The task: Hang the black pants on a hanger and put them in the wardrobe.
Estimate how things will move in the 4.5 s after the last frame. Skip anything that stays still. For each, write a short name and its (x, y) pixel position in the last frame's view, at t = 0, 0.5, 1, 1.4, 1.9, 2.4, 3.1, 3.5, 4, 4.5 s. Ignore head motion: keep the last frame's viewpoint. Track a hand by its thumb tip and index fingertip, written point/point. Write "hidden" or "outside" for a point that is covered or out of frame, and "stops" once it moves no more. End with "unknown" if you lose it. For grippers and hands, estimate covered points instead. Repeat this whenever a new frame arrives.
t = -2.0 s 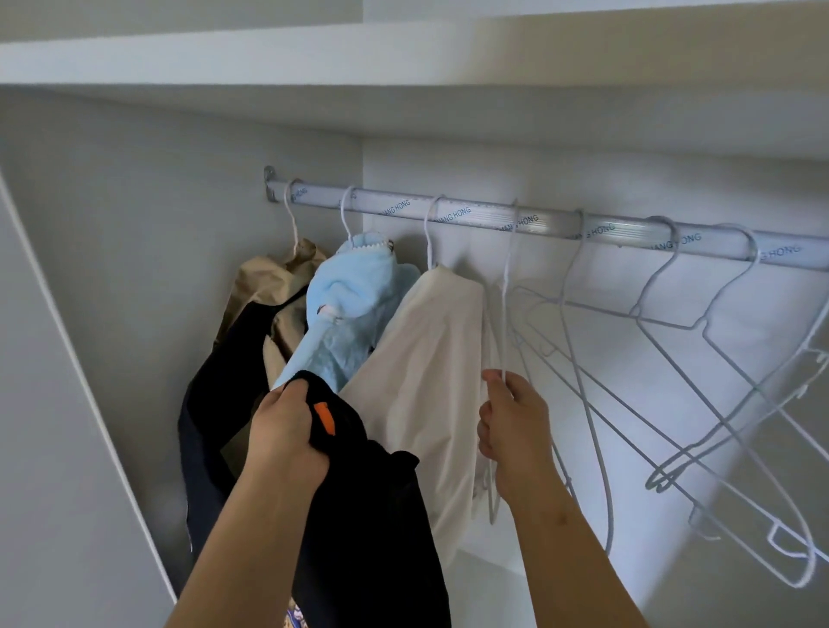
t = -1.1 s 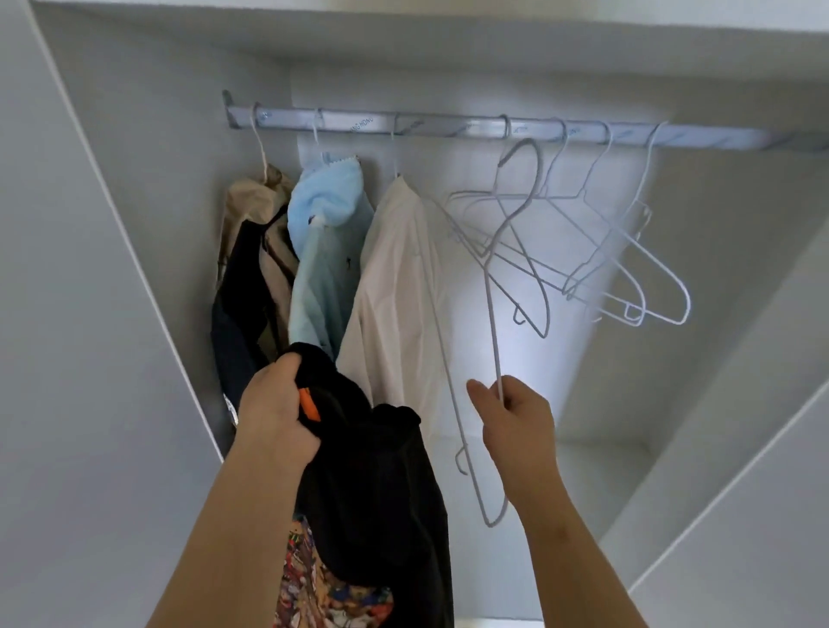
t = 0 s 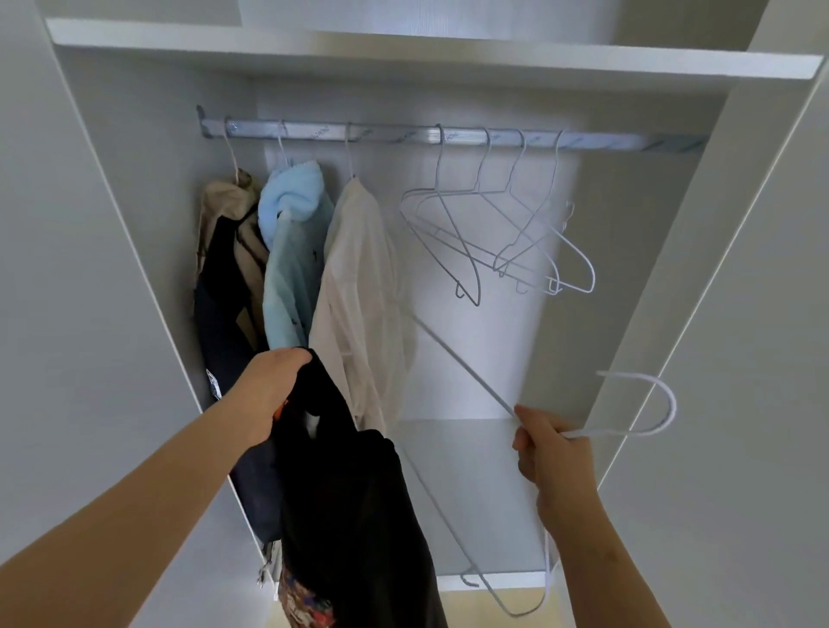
black garment with teddy-bear print: (347, 518) (324, 527) (311, 536) (366, 554) (367, 528) (391, 523) (379, 530) (352, 498) (350, 513) (358, 522)
white wire hanger: (499, 447) (465, 449) (460, 445) (444, 471) (454, 438) (460, 406) (426, 358) (364, 316) (322, 354) (315, 363)
left hand: (310, 355)/(316, 367) (311, 349)/(306, 373) (343, 339)/(318, 373) (441, 394)/(414, 421) (432, 360)/(402, 372) (394, 317)/(392, 301) (402, 332)/(394, 326) (322, 285)/(311, 293) (285, 346)/(288, 340) (281, 356)/(287, 353)
right hand: (512, 410)/(519, 449) (488, 418)/(506, 458) (478, 414)/(512, 451) (448, 433)/(458, 461) (467, 393)/(487, 432) (479, 353)/(480, 360) (409, 393)/(414, 421) (425, 488)/(433, 477) (471, 444)/(470, 438) (479, 424)/(512, 367)

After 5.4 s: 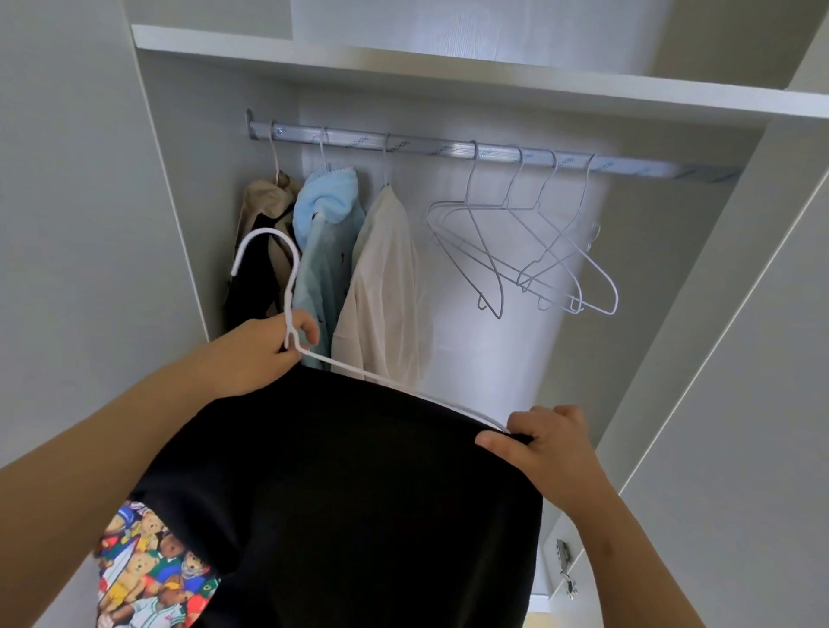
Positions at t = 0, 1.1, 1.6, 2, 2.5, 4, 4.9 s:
black garment with teddy-bear print: (356, 518) (427, 540) (422, 529) (447, 541) (490, 540) (535, 491) (395, 266)
white wire hanger: (311, 357) (487, 414) (461, 376) (496, 407) (554, 419) (553, 401) (412, 194)
off-white jacket: (385, 298) (385, 298) (385, 298) (385, 298) (385, 298) (385, 298) (350, 256)
left hand: (306, 343)/(316, 347) (384, 393)/(373, 391) (363, 363)/(362, 370) (394, 380)/(391, 389) (377, 409)/(376, 366) (427, 371)/(429, 379) (381, 228)/(389, 225)
right hand: (470, 432)/(530, 456) (500, 407)/(524, 432) (505, 389)/(519, 399) (506, 401)/(531, 439) (543, 400)/(581, 444) (509, 418)/(497, 422) (428, 213)/(417, 208)

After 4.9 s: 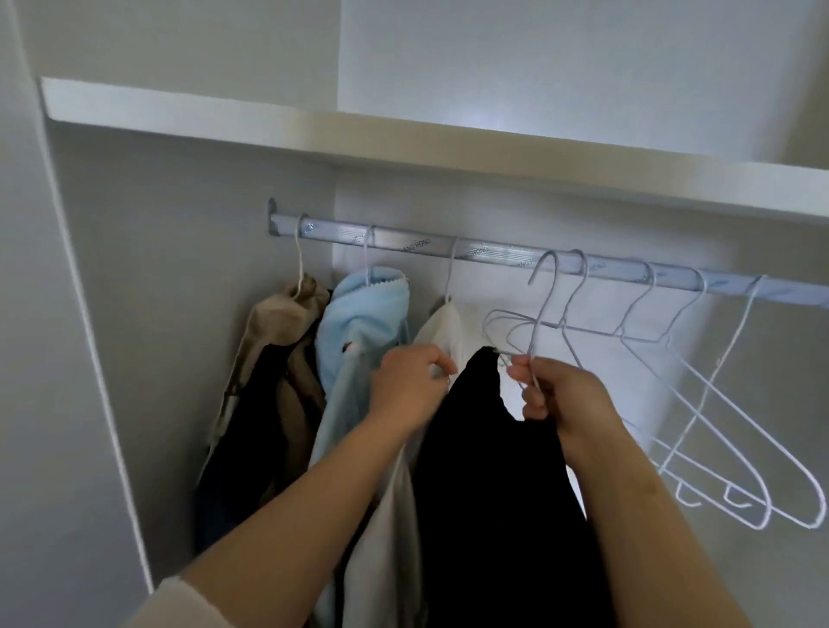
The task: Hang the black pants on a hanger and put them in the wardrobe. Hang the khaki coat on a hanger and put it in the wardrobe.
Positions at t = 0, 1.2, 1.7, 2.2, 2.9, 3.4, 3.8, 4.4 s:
black garment with teddy-bear print: (499, 511) (481, 460) (455, 501) (493, 612) outside outside hidden hidden
white wire hanger: (528, 369) (500, 341) (475, 332) (537, 403) (519, 465) hidden hidden hidden
off-white jacket: (408, 466) (422, 443) (410, 456) (433, 544) outside hidden hidden hidden
left hand: (445, 375)/(458, 372) (430, 398)/(444, 344) (419, 416)/(419, 359) (409, 580)/(399, 519) outside unknown
right hand: (526, 365)/(511, 361) (508, 369)/(502, 378) (466, 436)/(471, 392) (469, 603)/(484, 546) unknown

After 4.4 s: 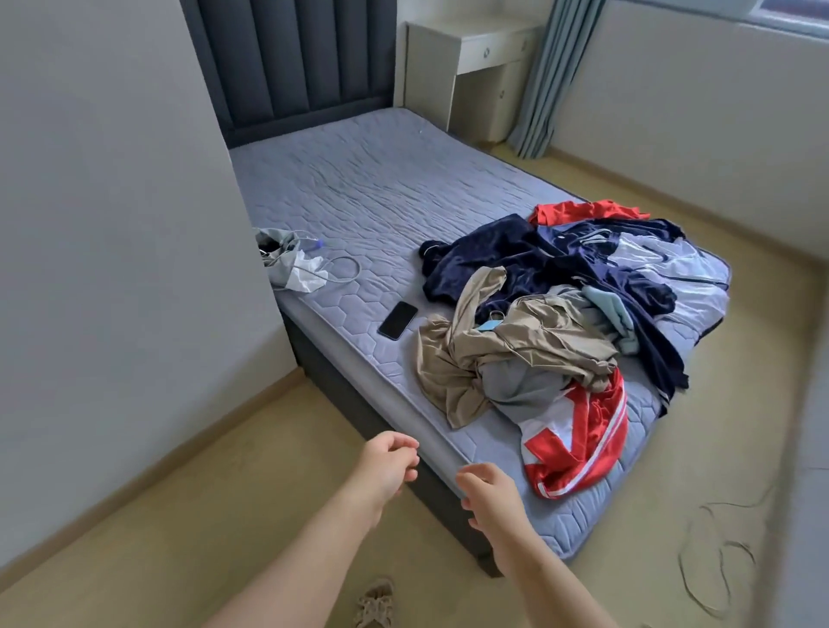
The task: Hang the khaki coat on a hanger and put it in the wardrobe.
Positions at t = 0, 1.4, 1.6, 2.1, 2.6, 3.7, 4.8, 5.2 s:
khaki coat with tags: (512, 343) (528, 319) (525, 318) (523, 281) (495, 275) (528, 254) (522, 270) (517, 270)
left hand: (407, 449)/(419, 443) (486, 341)/(493, 341) (477, 349)/(490, 346) (508, 328)/(512, 323) (485, 224)/(504, 215) (517, 169)/(546, 155) (508, 263)/(470, 219) (465, 236)/(478, 236)
right hand: (457, 475)/(452, 472) (523, 345)/(521, 348) (525, 351)/(528, 357) (511, 303)/(515, 301) (493, 280)/(491, 266) (500, 256)/(498, 231) (543, 192)/(540, 185) (550, 202)/(549, 190)

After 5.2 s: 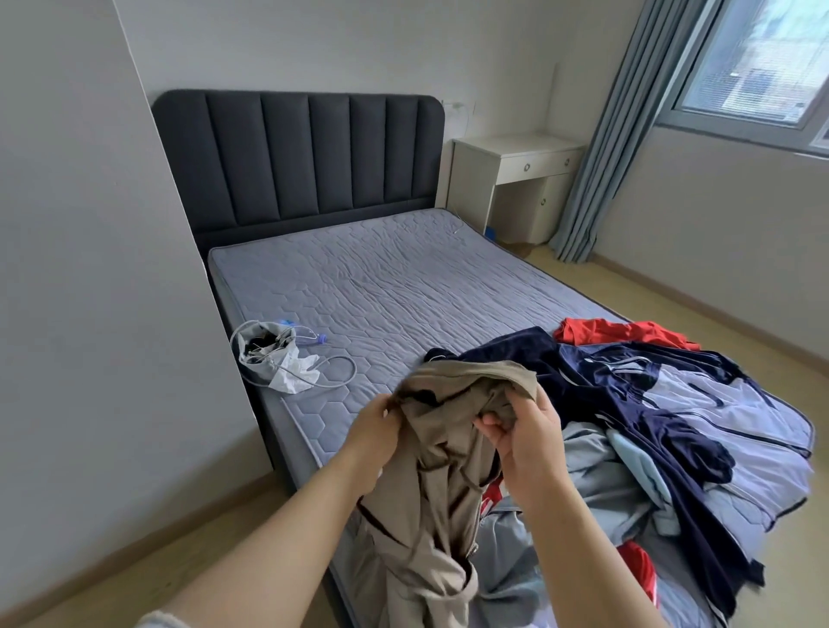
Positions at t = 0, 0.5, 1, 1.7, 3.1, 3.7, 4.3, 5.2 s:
khaki coat with tags: (434, 486) (432, 453) (439, 460) (199, 501) hidden hidden hidden hidden
left hand: (399, 404)/(411, 410) (449, 351)/(434, 329) (399, 414)/(404, 399) (150, 445)/(145, 401) unknown
right hand: (498, 387)/(492, 375) (460, 392)/(453, 383) (478, 365)/(481, 365) (166, 371)/(146, 366) unknown

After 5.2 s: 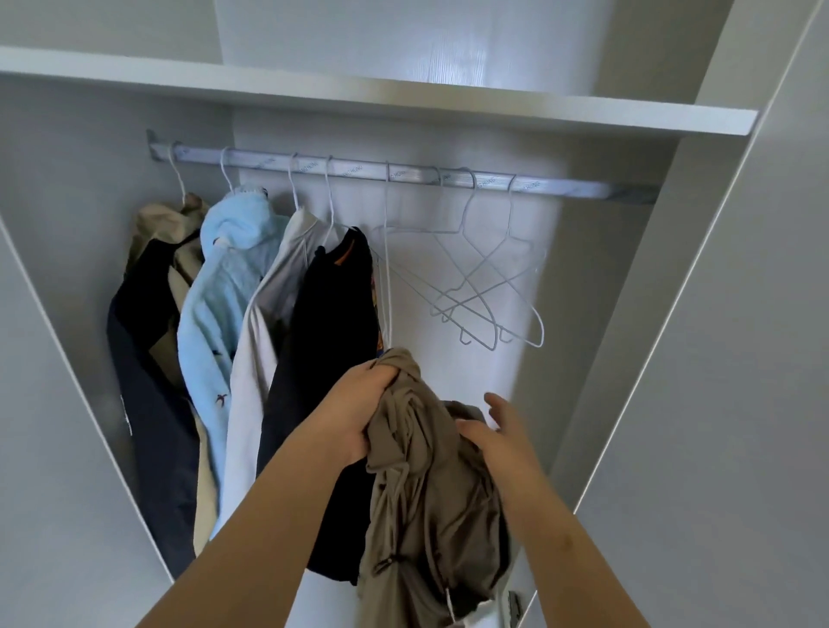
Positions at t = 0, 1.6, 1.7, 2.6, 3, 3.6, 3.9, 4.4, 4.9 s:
khaki coat with tags: (427, 499) (371, 443) (352, 422) (312, 331) (309, 336) (332, 396) (361, 478) (386, 573) (342, 537)
white wire hanger: (386, 272) (386, 272) (386, 272) (358, 247) (360, 252) (390, 301) (388, 362) (436, 458) (455, 489)
left hand: (402, 370)/(413, 377) (319, 352)/(334, 334) (308, 331)/(320, 312) (294, 265)/(296, 255) (291, 267)/(294, 257) (327, 304)/(335, 293) (350, 341)/(348, 294) (395, 415)/(437, 405) (284, 371)/(305, 356)
right hand: (452, 423)/(464, 399) (431, 368)/(427, 366) (421, 341)/(415, 339) (364, 265)/(351, 260) (363, 264)/(349, 256) (398, 332)/(391, 335) (438, 427)/(434, 441) (452, 491)/(452, 464) (493, 429)/(471, 453)

